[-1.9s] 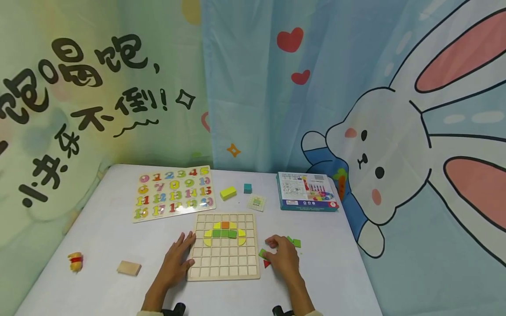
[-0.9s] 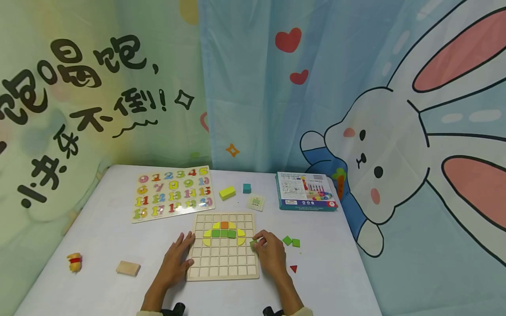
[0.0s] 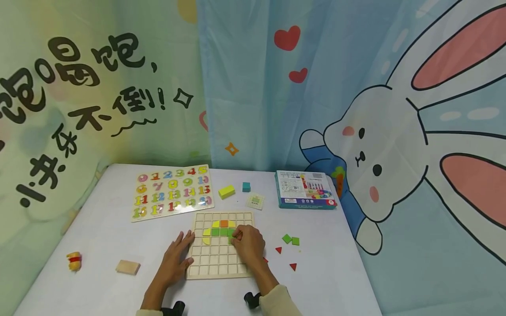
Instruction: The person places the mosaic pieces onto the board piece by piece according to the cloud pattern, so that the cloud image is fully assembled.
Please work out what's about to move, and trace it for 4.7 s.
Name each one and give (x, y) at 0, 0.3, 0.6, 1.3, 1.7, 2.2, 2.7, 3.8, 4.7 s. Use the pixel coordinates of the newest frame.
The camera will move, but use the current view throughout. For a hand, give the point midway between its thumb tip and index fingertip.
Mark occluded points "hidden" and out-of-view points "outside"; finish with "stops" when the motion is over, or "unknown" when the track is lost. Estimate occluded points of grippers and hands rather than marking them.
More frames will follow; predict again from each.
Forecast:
green square mosaic tile: (287, 239) (287, 239) (287, 239) (287, 239) (287, 239) (287, 239) (287, 237) (235, 235) (224, 240)
right hand: (239, 235) (240, 235) (239, 233) (236, 233) (234, 239) (237, 244) (285, 230) (238, 236) (245, 232)

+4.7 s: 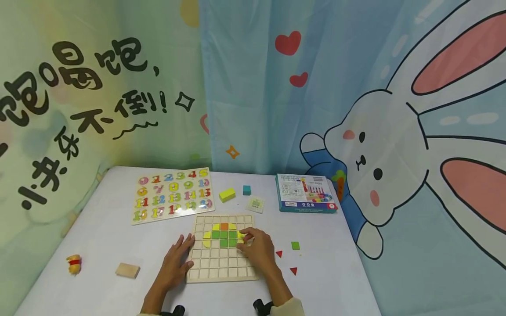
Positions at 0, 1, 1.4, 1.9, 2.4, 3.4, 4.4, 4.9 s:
green square mosaic tile: (296, 246) (294, 247) (293, 251) (291, 250) (281, 245) (215, 240) stops
right hand: (246, 236) (295, 245) (299, 248) (295, 247) (283, 244) (222, 239) (285, 248) (273, 243)

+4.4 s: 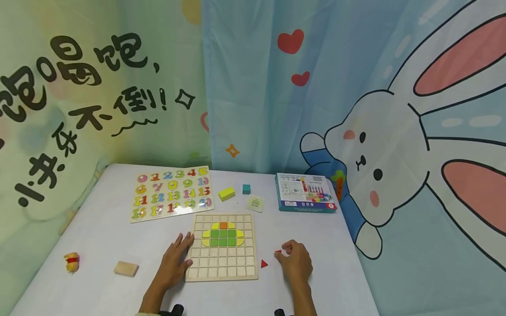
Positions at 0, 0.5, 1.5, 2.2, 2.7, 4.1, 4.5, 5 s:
red triangle mosaic tile: (278, 253) (273, 246) (214, 248) (213, 253) stops
red triangle mosaic tile: (263, 263) (263, 263) (263, 263) (263, 263) (263, 263) (231, 250) (222, 252) (222, 253)
right hand: (284, 247) (272, 242) (220, 247) (232, 246) (273, 260) (238, 246) (229, 248) (232, 251)

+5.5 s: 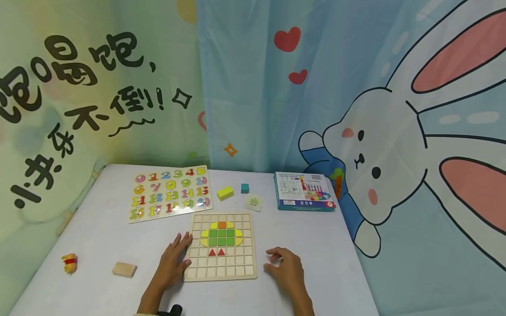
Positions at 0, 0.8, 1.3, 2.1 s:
red triangle mosaic tile: (290, 270) (288, 271) (267, 265) (229, 252)
right hand: (271, 257) (292, 270) (271, 261) (236, 247)

